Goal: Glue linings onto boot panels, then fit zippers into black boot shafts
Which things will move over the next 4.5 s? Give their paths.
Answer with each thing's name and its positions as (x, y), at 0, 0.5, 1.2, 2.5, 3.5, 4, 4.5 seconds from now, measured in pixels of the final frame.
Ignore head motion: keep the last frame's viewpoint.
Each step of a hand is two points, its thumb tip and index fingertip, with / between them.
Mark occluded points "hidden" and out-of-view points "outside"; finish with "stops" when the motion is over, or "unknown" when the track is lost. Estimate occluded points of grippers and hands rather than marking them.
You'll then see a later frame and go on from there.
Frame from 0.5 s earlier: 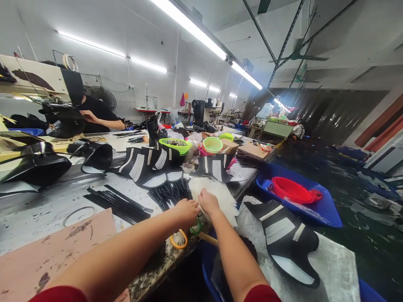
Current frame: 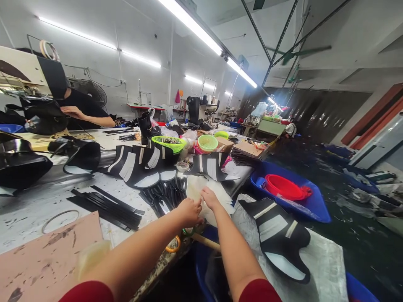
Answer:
white half-moon lining piece: hidden hidden (198, 192) (190, 188) (111, 218) (73, 233) (73, 233)
left hand: (203, 222)/(200, 210) (192, 194)/(193, 193) (194, 208)/(193, 204) (191, 205)/(186, 200) unknown
right hand: (201, 192)/(201, 195) (198, 190)/(198, 193) (206, 171)/(206, 173) (190, 208)/(190, 210) (203, 213)/(199, 209) (202, 183)/(201, 181) (205, 182)/(200, 179)

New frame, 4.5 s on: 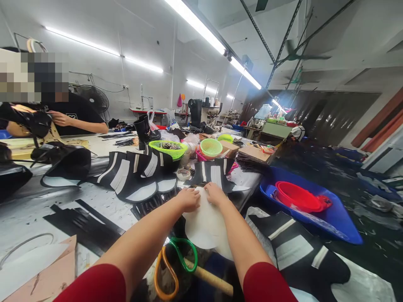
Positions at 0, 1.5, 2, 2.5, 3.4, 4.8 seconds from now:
left hand: (198, 205)/(201, 199) (253, 283)/(255, 265) unknown
right hand: (209, 194)/(204, 190) outside unknown

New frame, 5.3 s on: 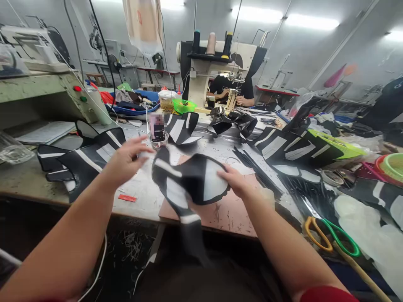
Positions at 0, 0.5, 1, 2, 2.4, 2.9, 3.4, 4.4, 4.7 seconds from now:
black boot panel with white strips: (183, 186) (187, 179) stops
white half-moon lining piece: (215, 180) (200, 209) (186, 211) stops
glue squeeze bottle with red nozzle: (268, 200) (268, 200) (263, 203) (234, 161) (234, 160) (237, 166) (238, 167) (241, 190) (242, 197)
left hand: (150, 158)/(153, 157) (212, 196)/(213, 186) (199, 206)/(212, 184) (196, 207)/(211, 181) (197, 207)/(212, 180) (197, 206)/(211, 182) (197, 206)/(211, 186) stops
right hand: (216, 175)/(213, 167) (212, 240)/(207, 210) (259, 190)/(266, 187) (233, 162)/(237, 156) (233, 160)/(237, 158) (236, 165)/(238, 164) (236, 166)/(240, 164) (240, 187)/(241, 185) (241, 196)/(243, 189)

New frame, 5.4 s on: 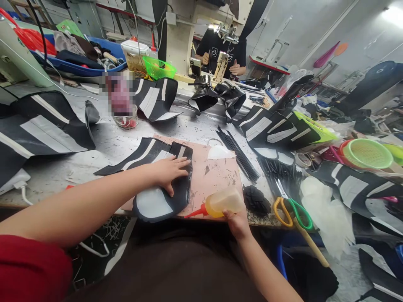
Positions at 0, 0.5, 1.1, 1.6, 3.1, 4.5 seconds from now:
black boot panel with white strips: (156, 168) (144, 174) (150, 177) (150, 166) (151, 168) (152, 169)
white half-moon lining piece: (153, 202) (139, 179) (118, 146) stops
glue squeeze bottle with red nozzle: (222, 203) (258, 189) (253, 184) (221, 162) (219, 173) (230, 169)
left hand: (170, 196)/(186, 175) (149, 193)/(151, 198) (182, 183)/(179, 174) (187, 201)/(186, 172) (186, 204)/(186, 171) (187, 188)/(184, 173)
right hand: (222, 207)/(224, 193) (268, 195)/(257, 183) (259, 188)/(250, 179) (214, 164)/(228, 156) (218, 172)/(220, 163) (227, 175)/(239, 160)

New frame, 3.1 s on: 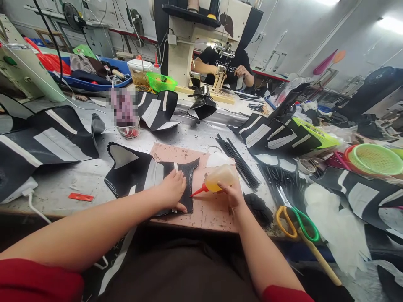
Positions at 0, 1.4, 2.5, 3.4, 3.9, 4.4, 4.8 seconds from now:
glue squeeze bottle with red nozzle: (219, 180) (229, 177) (231, 196) stops
left hand: (186, 212)/(186, 179) (186, 196)/(184, 181) unknown
right hand: (216, 180)/(219, 171) (225, 183)/(238, 168) unknown

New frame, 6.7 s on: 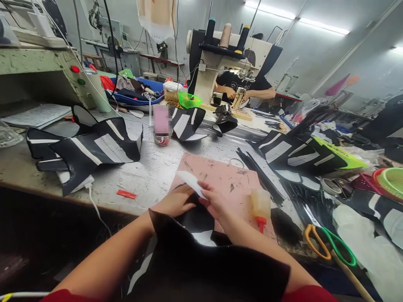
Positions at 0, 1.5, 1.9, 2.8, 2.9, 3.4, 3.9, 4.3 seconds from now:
black boot panel with white strips: (201, 243) (203, 230) (203, 230) (191, 184) (195, 186) (199, 175) stops
white half-moon lining piece: (192, 182) (192, 196) (200, 195) (219, 191) (214, 194) (190, 212) (182, 210) (173, 212)
glue squeeze bottle with red nozzle: (261, 206) (261, 206) (261, 206) (261, 206) (261, 206) (261, 206) (273, 193) (265, 174)
left hand: (195, 203)/(199, 192) (179, 193)/(184, 189) (182, 201)/(188, 198) (249, 274)/(256, 240) (232, 217)/(232, 202) (200, 207)/(209, 190) (203, 197)/(208, 178) (201, 205)/(211, 187)
right hand: (199, 191)/(199, 182) (207, 198)/(202, 194) (193, 202)/(186, 189) (212, 203)/(215, 190) (210, 222)/(212, 200) (256, 186)/(267, 182) (287, 186)/(273, 184) (268, 178)/(263, 171)

